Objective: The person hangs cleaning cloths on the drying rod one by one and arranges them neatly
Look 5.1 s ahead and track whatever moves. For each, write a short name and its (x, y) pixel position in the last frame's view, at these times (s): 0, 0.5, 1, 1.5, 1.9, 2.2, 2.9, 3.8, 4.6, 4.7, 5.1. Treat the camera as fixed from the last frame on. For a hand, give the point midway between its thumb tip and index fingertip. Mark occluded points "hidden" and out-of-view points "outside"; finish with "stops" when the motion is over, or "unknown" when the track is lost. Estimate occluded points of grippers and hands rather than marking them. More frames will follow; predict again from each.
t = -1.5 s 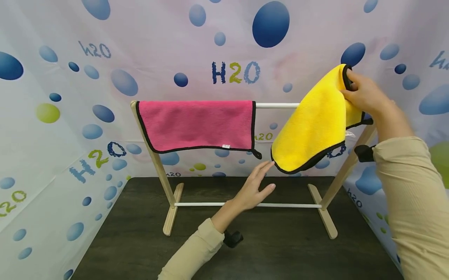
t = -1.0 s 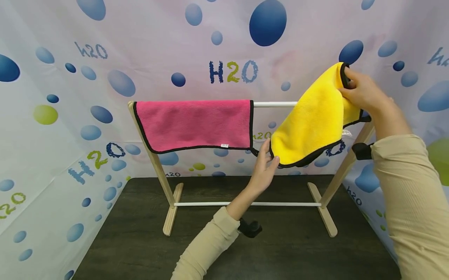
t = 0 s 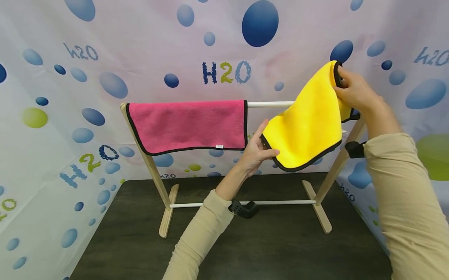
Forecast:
yellow cloth with black trim: (310, 121) (310, 119) (323, 99) (327, 83) (316, 106) (319, 118) (322, 127) (315, 130) stops
left hand: (272, 134) (268, 119) (267, 96) (263, 68) (262, 81) (261, 87) (263, 102) (257, 115) (255, 117) (255, 117) (254, 120)

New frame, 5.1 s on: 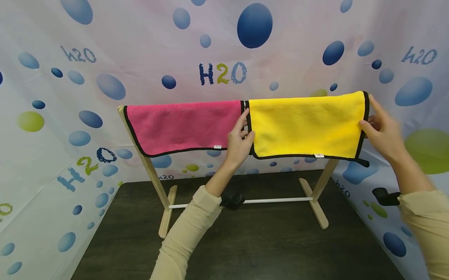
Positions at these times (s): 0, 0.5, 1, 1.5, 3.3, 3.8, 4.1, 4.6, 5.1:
yellow cloth with black trim: (307, 127) (307, 125) (307, 124) (313, 119) (310, 118) (312, 116) (305, 115) (302, 116) (307, 120)
left hand: (250, 120) (250, 130) (251, 123) (252, 113) (255, 115) (256, 110) (253, 108) (250, 107) (254, 111)
right hand: (365, 109) (360, 129) (368, 120) (380, 106) unknown

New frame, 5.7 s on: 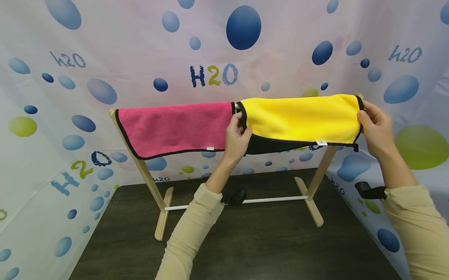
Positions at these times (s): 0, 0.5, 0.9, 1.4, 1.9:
left hand: (249, 120) (243, 117) (244, 119) (240, 127) unknown
right hand: (357, 104) (355, 107) (365, 104) (354, 121) unknown

